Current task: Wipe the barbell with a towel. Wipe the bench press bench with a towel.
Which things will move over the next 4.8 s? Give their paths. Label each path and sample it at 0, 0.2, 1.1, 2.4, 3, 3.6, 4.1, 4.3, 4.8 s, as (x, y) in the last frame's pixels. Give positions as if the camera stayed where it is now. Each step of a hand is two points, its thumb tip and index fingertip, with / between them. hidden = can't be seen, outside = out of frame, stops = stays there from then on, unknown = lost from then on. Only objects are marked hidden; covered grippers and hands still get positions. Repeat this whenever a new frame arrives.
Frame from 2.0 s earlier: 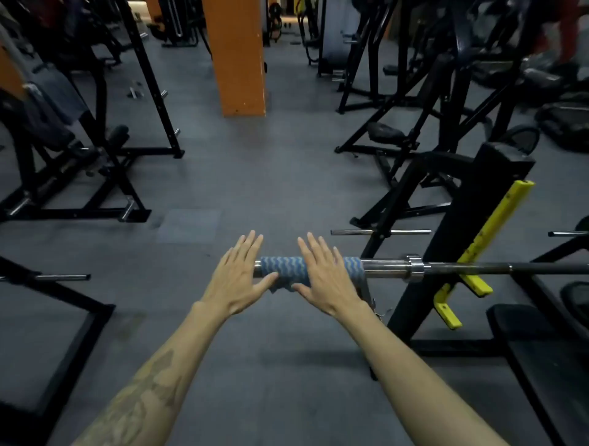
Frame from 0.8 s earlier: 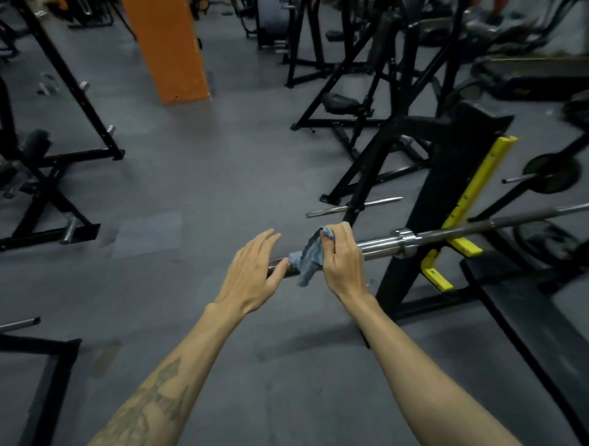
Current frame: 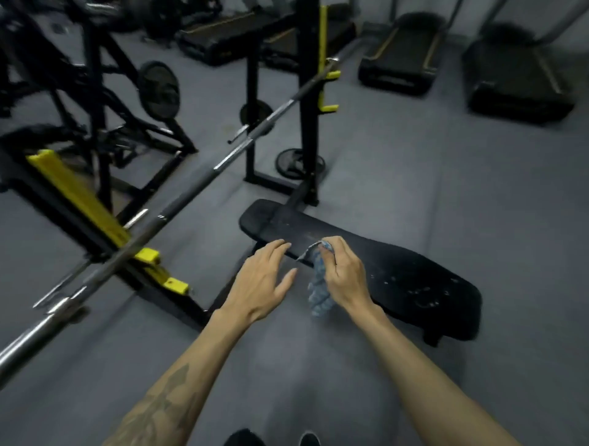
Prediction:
blue zigzag-patterned towel: (320, 280) (368, 275) (493, 289) (447, 323) (445, 324) (447, 326) (451, 327) stops
left hand: (295, 268)/(287, 245) (347, 256)/(340, 237) (461, 274)/(452, 263) (413, 309)/(413, 299) stops
right hand: (325, 245)/(320, 248) (373, 240)/(368, 243) (513, 273)/(505, 268) (429, 322)/(437, 312) (428, 324)/(433, 314) (433, 324)/(439, 313) (438, 323)/(445, 313) (441, 328)/(452, 320) (436, 324)/(445, 316)

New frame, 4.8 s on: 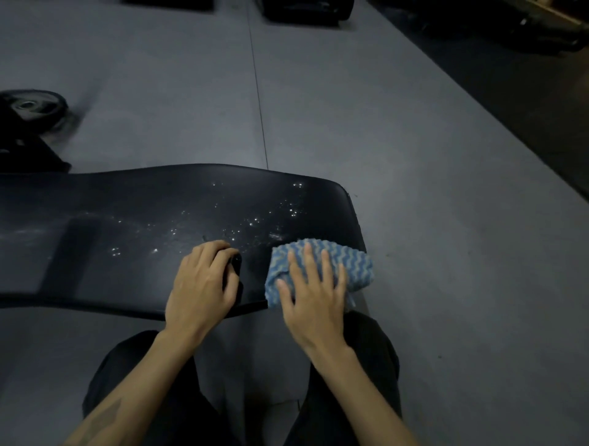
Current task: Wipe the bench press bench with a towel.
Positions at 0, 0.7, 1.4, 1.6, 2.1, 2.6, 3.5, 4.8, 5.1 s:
blue zigzag-patterned towel: (317, 271) (324, 261) (320, 256) (326, 260) (317, 257) (316, 252) (317, 240) (312, 221) (308, 222)
left hand: (229, 269)/(232, 254) (229, 270)/(232, 256) (241, 276)/(241, 259) (238, 275)/(240, 259) (235, 276)/(239, 260) (236, 275)/(238, 266) stops
right hand: (284, 282)/(297, 255) (295, 255)/(308, 228) (290, 253)/(295, 223) (296, 251)/(313, 227) (284, 251)/(298, 226) (282, 243)/(293, 215) (283, 227)/(291, 201) (280, 207)/(291, 185) (274, 207)/(288, 185)

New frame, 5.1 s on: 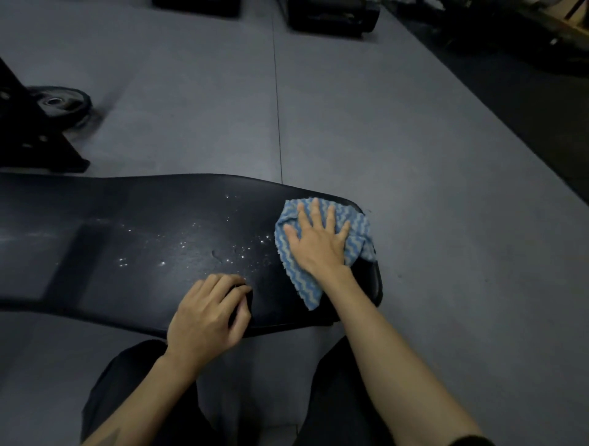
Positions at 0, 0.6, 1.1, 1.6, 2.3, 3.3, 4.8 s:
blue zigzag-patterned towel: (322, 243) (330, 228) (330, 226) (328, 227) (295, 229) (281, 227) (275, 232)
right hand: (288, 225)/(303, 202) (302, 212)/(313, 193) (305, 207)/(320, 191) (302, 207)/(320, 192) (264, 222)/(265, 197) (250, 224)/(248, 199) (238, 222)/(247, 197)

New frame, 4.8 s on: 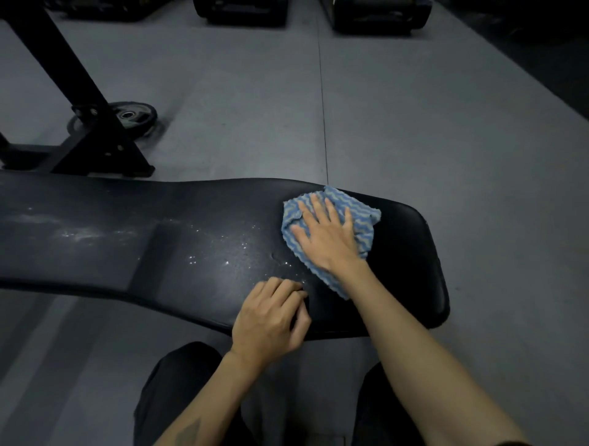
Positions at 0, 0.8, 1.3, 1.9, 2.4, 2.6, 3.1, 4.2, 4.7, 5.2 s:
blue zigzag-patterned towel: (330, 236) (334, 256) (334, 262) (322, 277) (316, 278) (330, 277) (330, 285) (286, 292) (276, 297) (263, 304)
left hand: (301, 299)/(302, 295) (253, 290)/(257, 282) (257, 293)/(261, 285) (253, 297)/(259, 284) (253, 298)/(257, 286) (254, 299)/(258, 286) (253, 300)/(258, 286) (246, 298)/(252, 275) (311, 321)/(304, 289) (301, 323)/(288, 287)
right hand: (295, 225)/(303, 200) (299, 251)/(303, 222) (298, 254)/(306, 226) (283, 272)/(293, 239) (276, 279)/(282, 245) (296, 279)/(296, 246) (293, 284)/(299, 251) (270, 297)/(262, 276) (334, 271)/(331, 250) (312, 275)/(326, 245)

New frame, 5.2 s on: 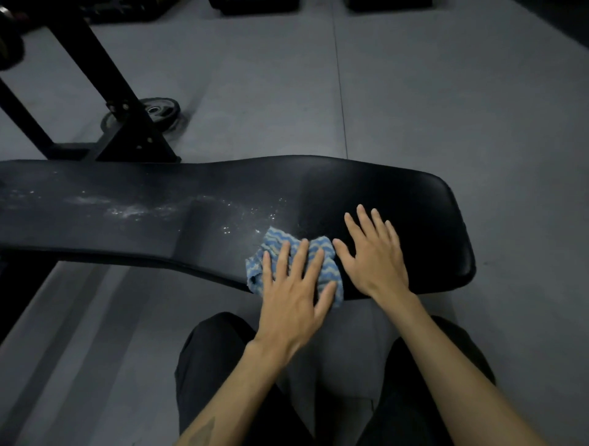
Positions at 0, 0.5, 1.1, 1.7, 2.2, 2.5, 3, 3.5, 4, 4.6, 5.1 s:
blue zigzag-patterned towel: (294, 267) (279, 265) (279, 266) (274, 264) (265, 262) (265, 264) (276, 269) (276, 271) (280, 268) (274, 253) (272, 241)
left hand: (329, 282)/(316, 252) (308, 276)/(308, 257) (313, 286)/(307, 252) (297, 269)/(299, 249) (304, 272)/(290, 244) (285, 266)/(286, 242) (305, 292)/(297, 249) (289, 255)/(283, 239) (295, 271)/(293, 247) (283, 258)/(284, 230) (284, 242)/(281, 222)
right hand: (338, 240)/(350, 213) (339, 239)/(349, 214) (326, 240)/(331, 214) stops

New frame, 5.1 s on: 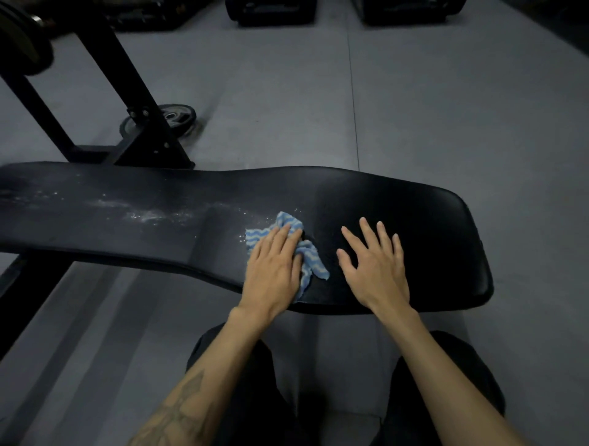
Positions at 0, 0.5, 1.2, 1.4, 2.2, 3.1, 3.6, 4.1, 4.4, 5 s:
blue zigzag-patterned towel: (287, 251) (282, 239) (307, 257) (288, 236) (306, 245) (299, 238) (298, 231) (302, 224) (296, 204) (300, 199)
left hand: (299, 253)/(296, 232) (299, 241)/(295, 220) (325, 275)/(328, 245) (305, 240)/(298, 215) (318, 256)/(325, 228) (320, 248)/(317, 221) (316, 241)/(312, 216) (319, 234)/(312, 205) (315, 207)/(307, 188) (319, 202)/(310, 185)
right hand: (342, 251)/(348, 226) (342, 250)/(348, 226) (344, 250)/(348, 226) (343, 251)/(349, 227) (345, 252)/(348, 225) (337, 220)/(334, 205) stops

